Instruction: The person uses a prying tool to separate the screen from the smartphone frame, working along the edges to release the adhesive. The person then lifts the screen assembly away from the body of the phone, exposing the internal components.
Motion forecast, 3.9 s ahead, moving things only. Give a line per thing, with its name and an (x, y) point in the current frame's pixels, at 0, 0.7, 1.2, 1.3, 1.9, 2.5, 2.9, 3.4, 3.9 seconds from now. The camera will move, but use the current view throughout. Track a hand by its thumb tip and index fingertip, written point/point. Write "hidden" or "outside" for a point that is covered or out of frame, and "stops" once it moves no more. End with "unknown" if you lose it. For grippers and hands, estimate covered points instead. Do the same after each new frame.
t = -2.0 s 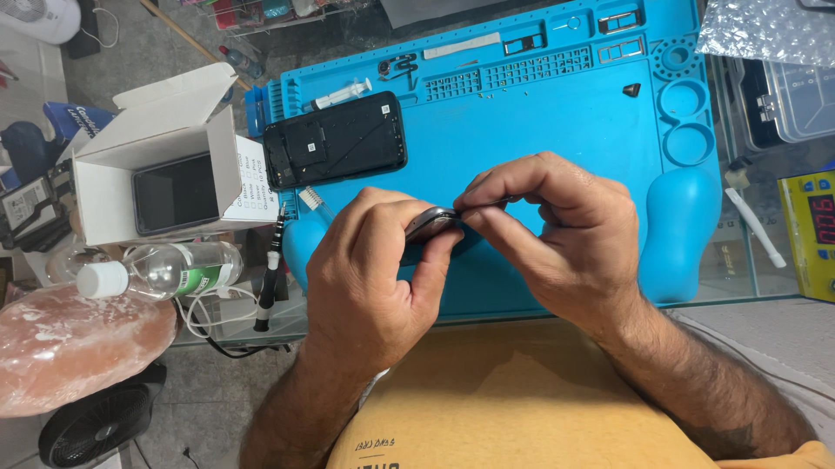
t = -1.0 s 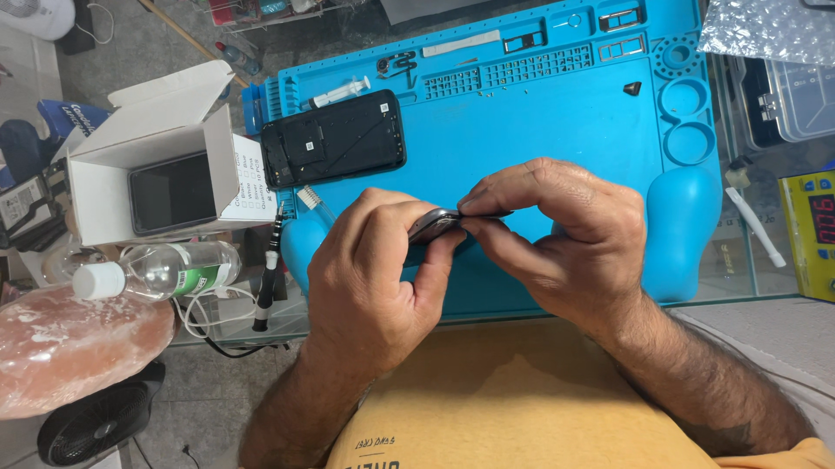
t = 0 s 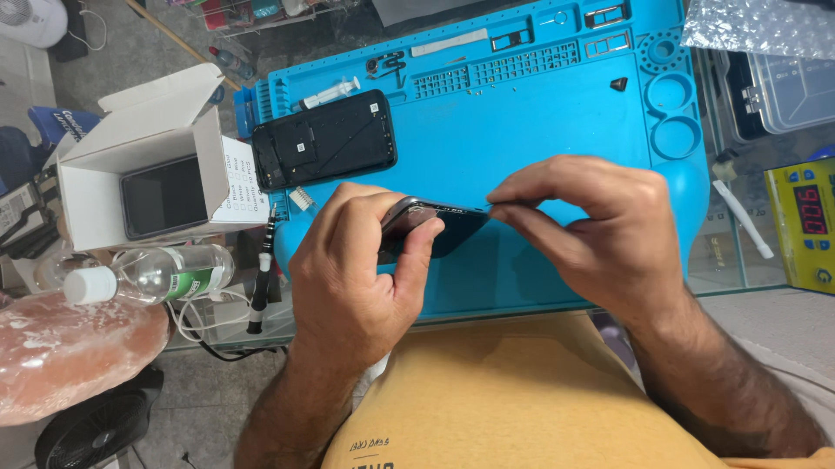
smartphone with cracked screen: (428, 227) (473, 242) (432, 230) (433, 231) (468, 239) (496, 246) (439, 260) (459, 237) (456, 240)
thin dark prying card: (506, 205) (648, 253) (635, 230) (639, 226) (670, 292) (587, 249) (600, 250) (519, 230) (507, 229)
left hand: (434, 220)/(405, 207) (481, 201)/(474, 175) (441, 200)/(423, 190) (453, 213)/(435, 179) (520, 217)/(556, 211) (488, 265)/(482, 219) (419, 280)/(404, 264) (445, 251)/(434, 232) (443, 253)/(431, 234)
right hand: (491, 206)/(495, 197) (638, 243)/(640, 241) (609, 229)/(622, 225) (617, 226)/(630, 219) (643, 286)/(660, 285) (591, 244)/(594, 247) (591, 243)/(591, 242) (512, 222)/(516, 221) (498, 221)/(499, 220)

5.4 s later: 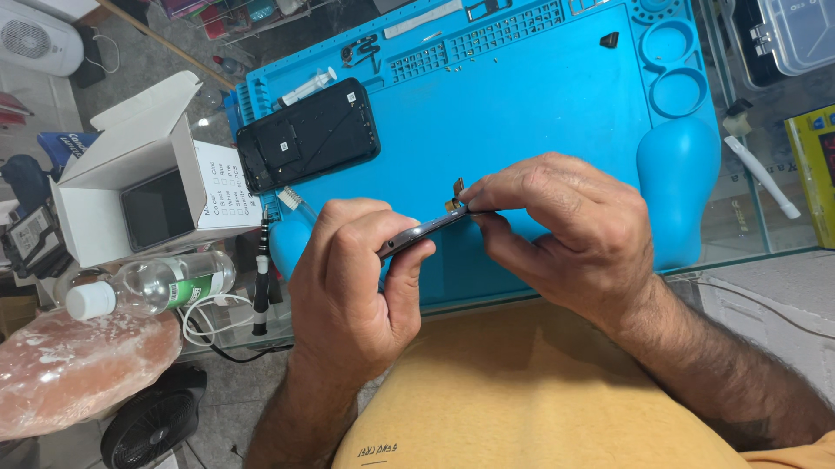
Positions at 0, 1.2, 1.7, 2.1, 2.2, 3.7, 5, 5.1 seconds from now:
smartphone with cracked screen: (429, 227) (438, 239) (457, 232) (466, 225) (468, 228) (426, 229) (377, 211) (386, 206)
thin dark prying card: (481, 212) (474, 232) (482, 236) (496, 223) (500, 227) (491, 209) (463, 177) (469, 179)
left hand: (419, 240)/(406, 225) (432, 244)/(428, 230) (461, 246)/(448, 216) (464, 231)/(454, 218) (464, 234)/(457, 226) (406, 246)/(388, 230) (350, 208)/(318, 195) (356, 192)/(330, 158)
right hand: (471, 205)/(472, 202) (448, 247)/(474, 229) (478, 219)/(484, 221) (492, 205)/(488, 213) (490, 211)/(493, 218) (493, 199)/(499, 202) (473, 179)/(466, 168) (481, 185)/(468, 173)

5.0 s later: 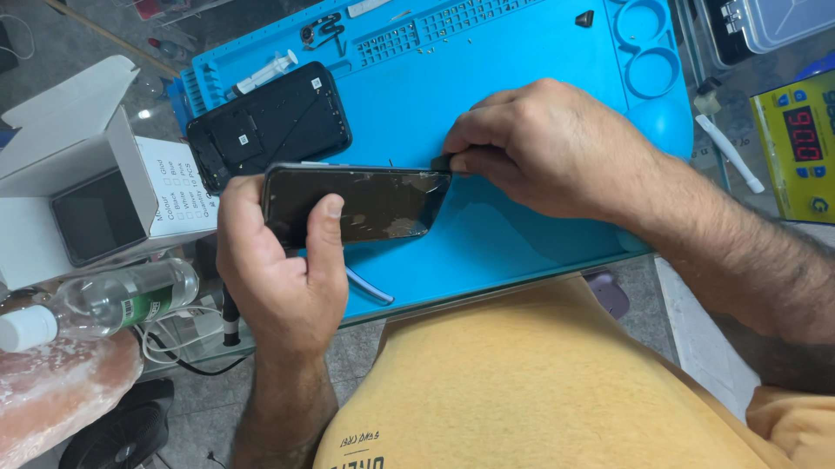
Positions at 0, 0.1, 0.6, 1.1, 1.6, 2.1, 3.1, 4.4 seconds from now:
smartphone with cracked screen: (357, 203) (366, 197) (423, 215) (431, 227) (434, 231) (437, 232) (440, 233) (448, 234)
thin dark prying card: (445, 163) (451, 164) (498, 181) (498, 189) (498, 190) (515, 207) (511, 207) (525, 212)
left hand: (328, 201)/(291, 189) (332, 184)/(300, 147) (401, 206)/(342, 182) (447, 276)/(452, 192) (442, 273)/(443, 198) (441, 272)/(441, 200) (439, 273)/(435, 197) (448, 279)/(443, 192)
right hand: (456, 164)/(448, 152) (465, 170)/(449, 158) (512, 186)/(488, 165) (505, 192)/(508, 191) (509, 191)/(521, 188) (505, 204)/(521, 209) (515, 208)/(536, 214) (530, 209)/(557, 216)

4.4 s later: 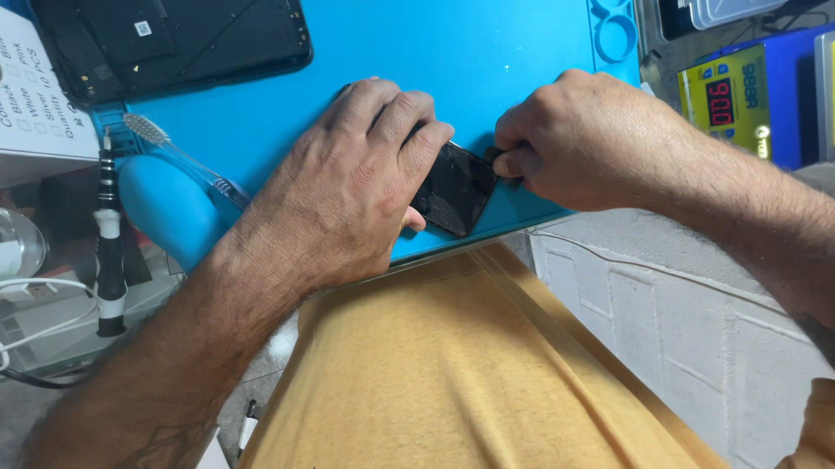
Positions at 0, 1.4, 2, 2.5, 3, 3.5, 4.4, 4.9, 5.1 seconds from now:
smartphone with cracked screen: (437, 179) (425, 142) (420, 142) (412, 144) (417, 142) (418, 142) (415, 138) (410, 131) (407, 131)
thin dark prying card: (502, 164) (495, 92) (468, 91) (460, 100) (471, 97) (482, 91) (487, 89) (478, 71) (471, 65)
left hand: (429, 232)/(441, 126) (446, 191)/(436, 90) (445, 193)/(428, 91) (442, 198)/(415, 92) (448, 196)/(422, 93) (449, 196)/(421, 92) (450, 191)/(414, 91) (458, 185)/(406, 82) (460, 182)/(400, 86)
right hand: (510, 160)/(534, 168) (552, 83)/(530, 107) (488, 93)/(489, 99) (478, 100)/(489, 95) (486, 103)/(500, 103) (495, 103)/(503, 106) (494, 105)/(519, 121) (490, 69)/(495, 87) (478, 70)/(492, 86)

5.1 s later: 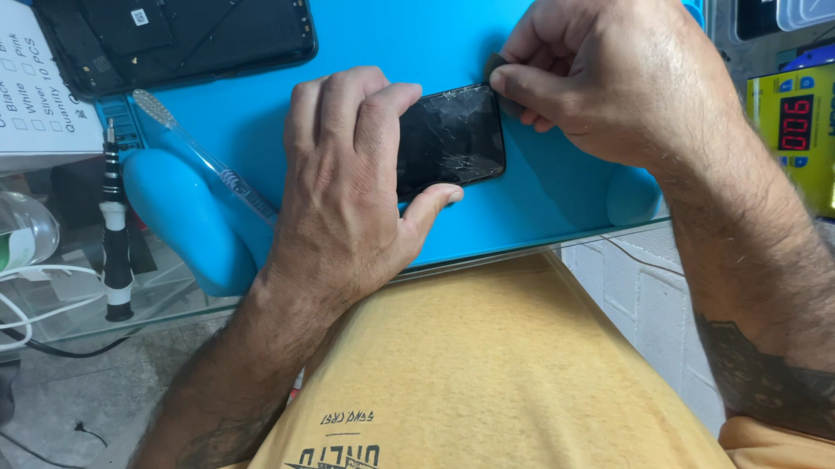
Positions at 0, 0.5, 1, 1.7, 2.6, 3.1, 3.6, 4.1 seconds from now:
thin dark prying card: (498, 69) (504, 83) (507, 124) (521, 123) (524, 155) (522, 163) (512, 198) (571, 102)
right hand: (505, 74)/(519, 94) (508, 93)/(521, 96) (512, 129)/(530, 137) (522, 114)/(520, 136) (522, 143)/(534, 162) (522, 149)/(525, 163) (504, 189)/(510, 196) (563, 98)/(552, 94)

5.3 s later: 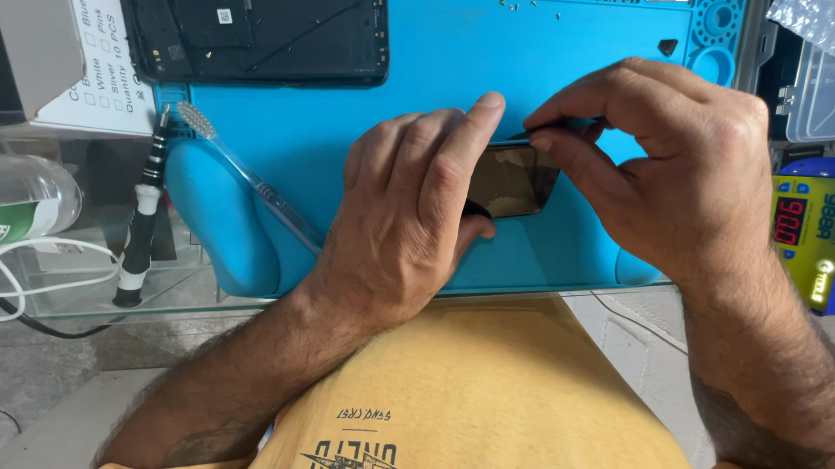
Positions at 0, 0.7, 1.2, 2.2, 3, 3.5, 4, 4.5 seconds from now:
thin dark prying card: (528, 134) (517, 133) (509, 139) (503, 122) (537, 122) (542, 130) (551, 134) (554, 137)
left hand: (507, 226)/(489, 111) (497, 234)/(486, 105) (499, 220)/(487, 101) (504, 242)/(473, 102) (524, 232)/(484, 138) (503, 234)/(481, 139) stops
right hand: (541, 117)/(548, 119) (517, 134)/(526, 115) (516, 139)/(517, 119) (505, 125)/(504, 98) (533, 121)/(542, 131) (563, 137)/(559, 135) (554, 149)/(563, 164) (566, 157)/(577, 175)

